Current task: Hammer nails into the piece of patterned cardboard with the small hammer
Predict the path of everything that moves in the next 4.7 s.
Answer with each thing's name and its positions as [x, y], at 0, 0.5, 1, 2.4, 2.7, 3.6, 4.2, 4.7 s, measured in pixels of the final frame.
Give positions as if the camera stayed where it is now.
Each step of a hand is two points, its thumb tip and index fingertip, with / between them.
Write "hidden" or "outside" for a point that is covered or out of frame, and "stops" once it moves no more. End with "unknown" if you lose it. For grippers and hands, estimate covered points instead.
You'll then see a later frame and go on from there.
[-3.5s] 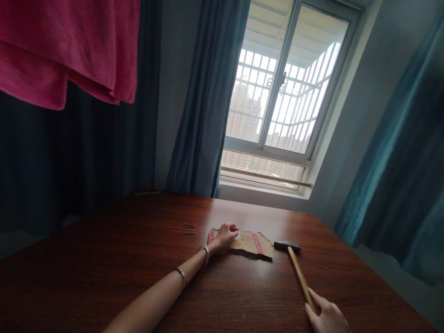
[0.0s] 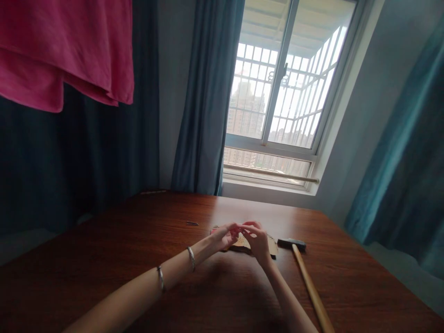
small wooden-handled hammer: [305, 274] [305, 274] [305, 274] [305, 274] [305, 274] [305, 274] [297, 262] [289, 250]
thin metal nail: [241, 227] [249, 223] [243, 226] [243, 231] stops
right hand: [243, 231]/[240, 226] [249, 224]/[248, 220] [243, 227]/[242, 223] [244, 231]/[240, 231] [244, 231]/[241, 233] [316, 290]/[318, 281] unknown

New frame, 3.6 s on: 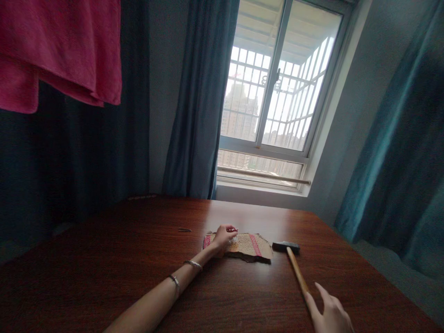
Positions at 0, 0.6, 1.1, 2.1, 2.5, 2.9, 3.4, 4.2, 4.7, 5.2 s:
small wooden-handled hammer: [298, 273] [291, 264] [284, 255] [254, 249] [254, 250] [253, 250] [252, 248] [278, 256] [300, 266] [298, 268]

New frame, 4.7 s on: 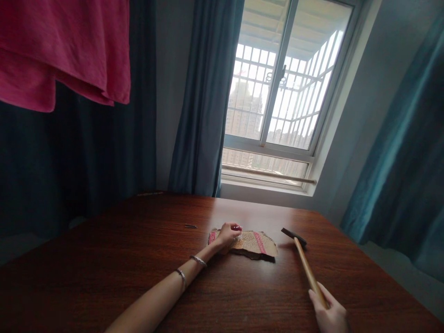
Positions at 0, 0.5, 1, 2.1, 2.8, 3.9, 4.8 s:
thin metal nail: [191, 225] [191, 225] [191, 225] [191, 225] hidden hidden [245, 225]
left hand: [241, 232]/[242, 231] [241, 233]/[242, 231] [241, 232]/[242, 231] [234, 222]/[236, 213] [201, 228]/[194, 225] [200, 226]/[192, 222] [244, 230]/[243, 233]
right hand: [312, 290]/[316, 285] [312, 294]/[316, 289] [315, 301]/[317, 291] [252, 236]/[250, 234] [253, 237]/[250, 235] [252, 237]/[250, 234] [247, 229]/[243, 228]

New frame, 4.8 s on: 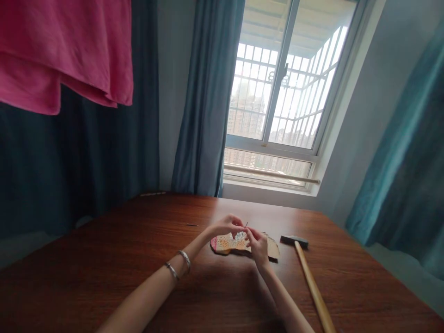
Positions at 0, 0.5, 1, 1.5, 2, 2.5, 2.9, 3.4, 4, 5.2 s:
small wooden-handled hammer: [307, 272] [307, 272] [307, 272] [307, 272] [307, 272] [307, 272] [307, 272] [307, 272] [307, 272] [279, 249]
left hand: [246, 230]/[244, 233] [243, 225]/[241, 226] [240, 224]/[240, 220] [242, 232]/[243, 225] [248, 232]/[248, 227] [246, 232]/[247, 229] stops
right hand: [248, 230]/[245, 228] [252, 228]/[249, 228] [248, 229]/[246, 230] [248, 231]/[245, 230] [247, 230]/[244, 230] [248, 230]/[245, 230] [247, 232]/[245, 231] [247, 232]/[244, 233] [278, 235]/[275, 230] [291, 274]/[288, 280]

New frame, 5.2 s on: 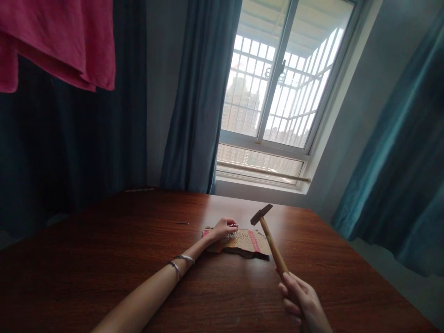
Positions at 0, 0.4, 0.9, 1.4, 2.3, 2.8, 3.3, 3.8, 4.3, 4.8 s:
small wooden-handled hammer: [273, 248] [257, 245] [256, 244] [256, 244] [254, 243] [252, 244] [255, 244] [283, 253] [294, 260] [293, 261]
right hand: [285, 273]/[281, 279] [265, 268]/[264, 277] [264, 267]/[264, 278] [263, 266]/[262, 276] [262, 266]/[263, 275] [261, 266]/[261, 276] [264, 267]/[262, 276] [284, 270]/[287, 264] [301, 282]/[303, 276] [300, 286]/[300, 284]

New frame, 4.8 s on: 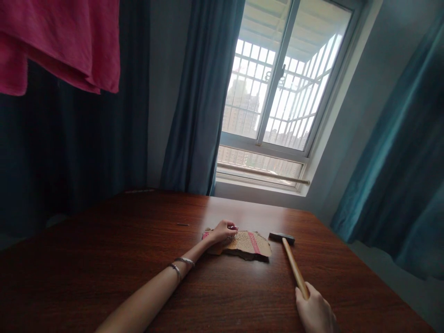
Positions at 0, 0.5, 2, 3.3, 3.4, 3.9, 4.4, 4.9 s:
small wooden-handled hammer: [293, 264] [292, 263] [298, 274] stops
thin metal nail: [182, 224] [182, 224] [182, 224] [184, 228] [184, 228] [226, 213] [242, 229] [246, 226]
left hand: [236, 232]/[237, 233] [236, 232]/[237, 233] [197, 217]/[193, 218] [193, 227]/[189, 224] [192, 228]/[189, 224] [226, 216]/[224, 218] [242, 232]/[239, 234] [234, 219]/[232, 221]
right hand: [300, 289]/[300, 287] [301, 285]/[305, 282] [248, 237]/[246, 237] [248, 239]/[246, 238] [248, 239]/[246, 238] [246, 232]/[241, 230] [245, 228]/[239, 227] [247, 227]/[244, 224]

